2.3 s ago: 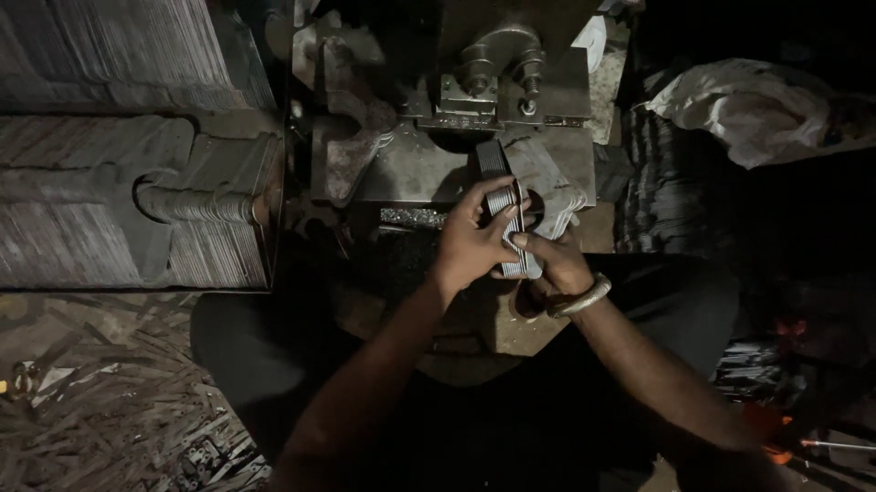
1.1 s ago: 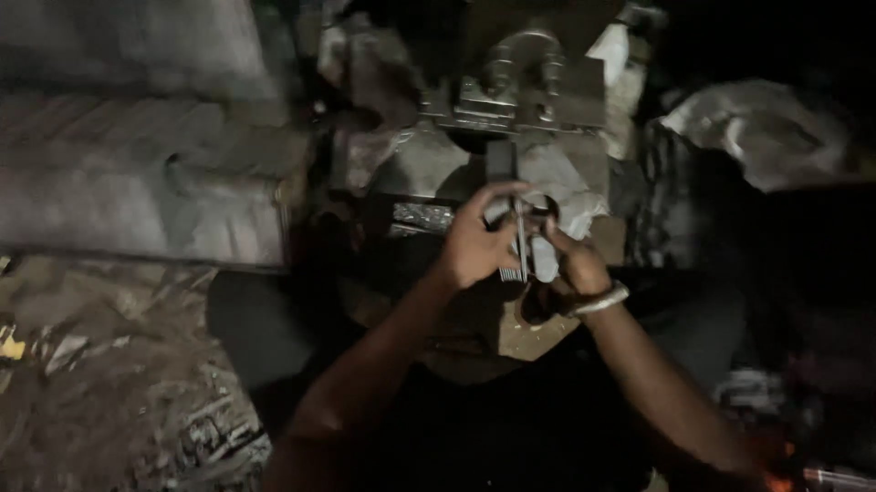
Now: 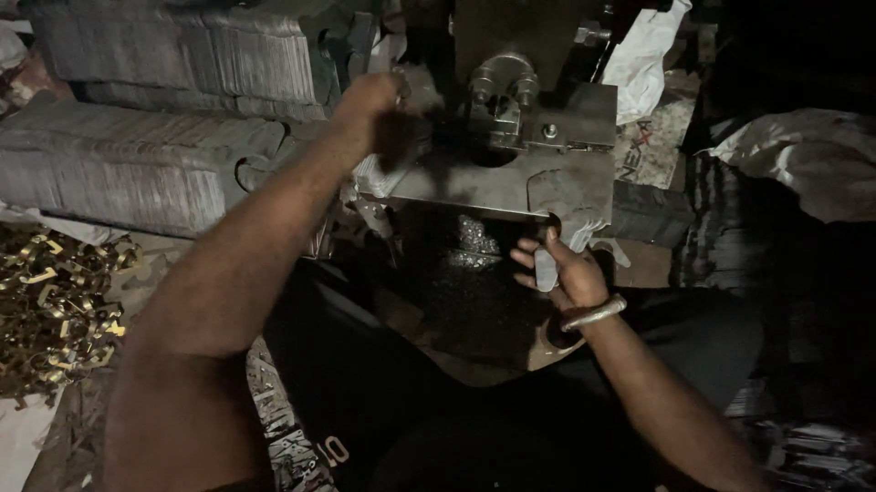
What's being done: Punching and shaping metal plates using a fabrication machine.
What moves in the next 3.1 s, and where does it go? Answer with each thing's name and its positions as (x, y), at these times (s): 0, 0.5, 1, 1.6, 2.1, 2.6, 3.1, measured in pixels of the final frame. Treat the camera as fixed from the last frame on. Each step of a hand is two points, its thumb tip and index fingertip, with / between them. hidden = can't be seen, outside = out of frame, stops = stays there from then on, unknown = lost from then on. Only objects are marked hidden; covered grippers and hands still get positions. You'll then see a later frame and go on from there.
stack of grey metal plates: (397, 126) (419, 111) (411, 109) (415, 112) (335, 92) (471, 227) (482, 235)
small stack of grey metal plates: (561, 230) (502, 204) (435, 172) (434, 172) (462, 180) (519, 220) (518, 214)
left hand: (410, 118)/(403, 108) (415, 123)/(411, 113) (416, 105)/(414, 82) (425, 102)/(419, 87) (350, 86)/(351, 57) (476, 219)/(481, 193) (500, 242)/(496, 207)
right hand: (553, 233)/(538, 230) (488, 233)/(497, 236) (421, 189)/(433, 177) (421, 185)/(432, 179) (439, 200)/(457, 206) (502, 248)/(498, 261) (502, 250)/(501, 259)

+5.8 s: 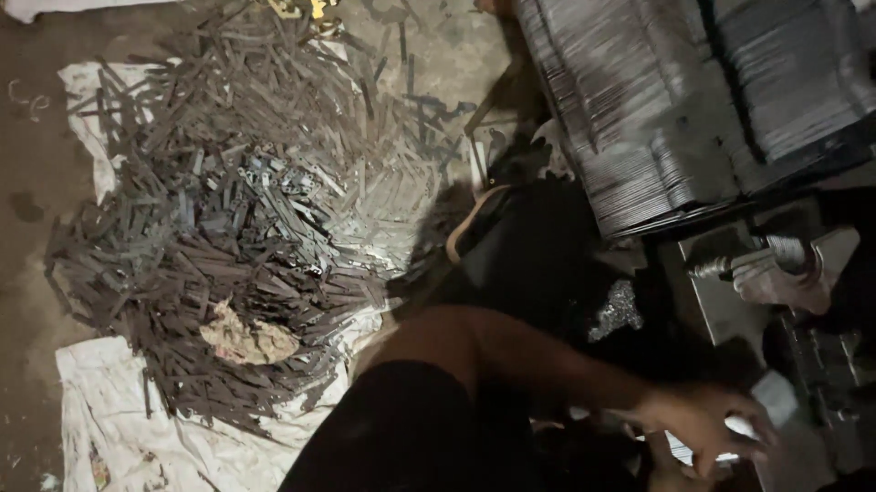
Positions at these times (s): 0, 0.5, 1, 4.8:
stack of grey metal plates: (725, 426) (569, 161) (449, 187) (403, 125)
left hand: (762, 463)/(773, 453) (577, 164)/(600, 117) (455, 167)/(460, 142) (388, 63)/(416, 92)

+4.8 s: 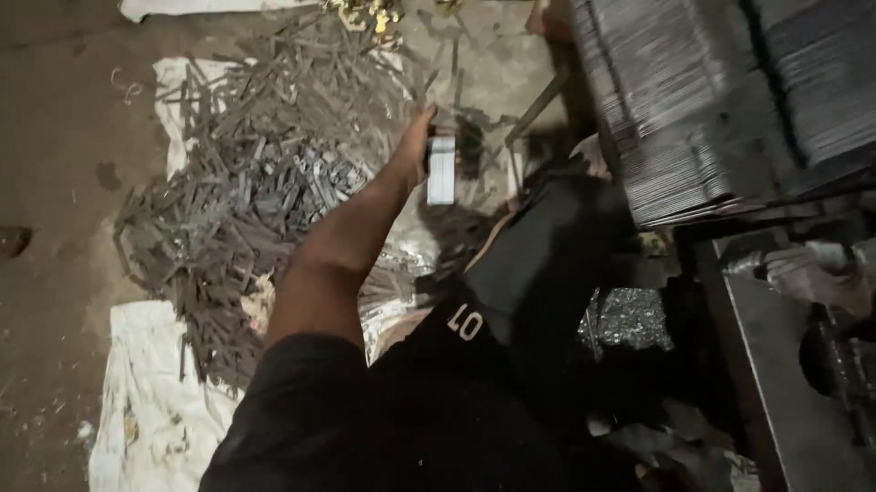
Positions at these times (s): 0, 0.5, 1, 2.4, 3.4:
stack of grey metal plates: (441, 161) (444, 151) (448, 144) (437, 188) (465, 137)
left hand: (435, 105)/(456, 133) (437, 95)/(442, 104) (450, 86)/(454, 108) (443, 139)/(443, 145) (467, 85)/(465, 94)

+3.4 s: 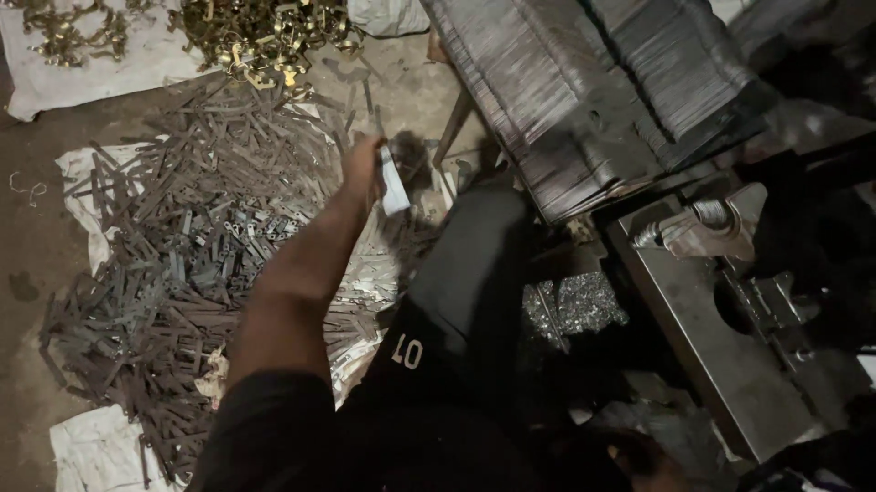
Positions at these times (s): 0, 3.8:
left hand: (377, 132)/(379, 140) (369, 102)/(393, 111)
right hand: (612, 452)/(614, 431) (605, 440)/(598, 417)

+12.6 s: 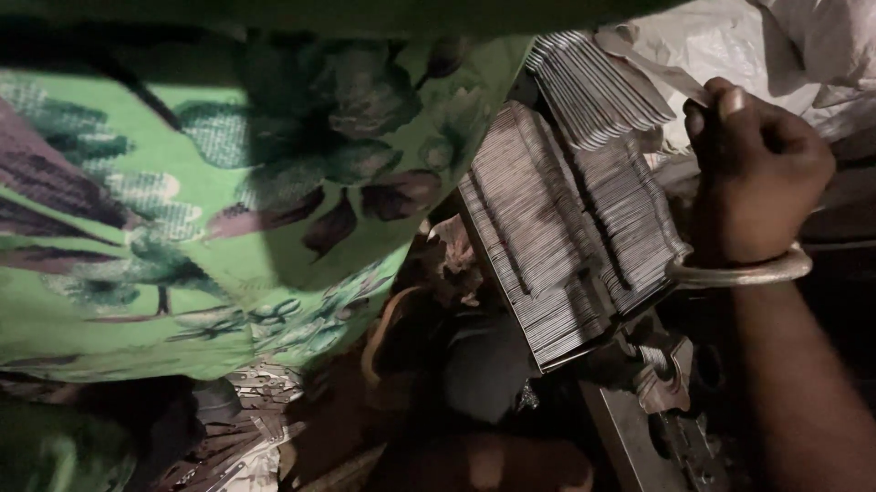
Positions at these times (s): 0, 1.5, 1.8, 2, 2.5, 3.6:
single curved rusty metal plate: (660, 71) outside outside outside outside outside
right hand: (738, 93)/(719, 94) outside outside outside outside outside

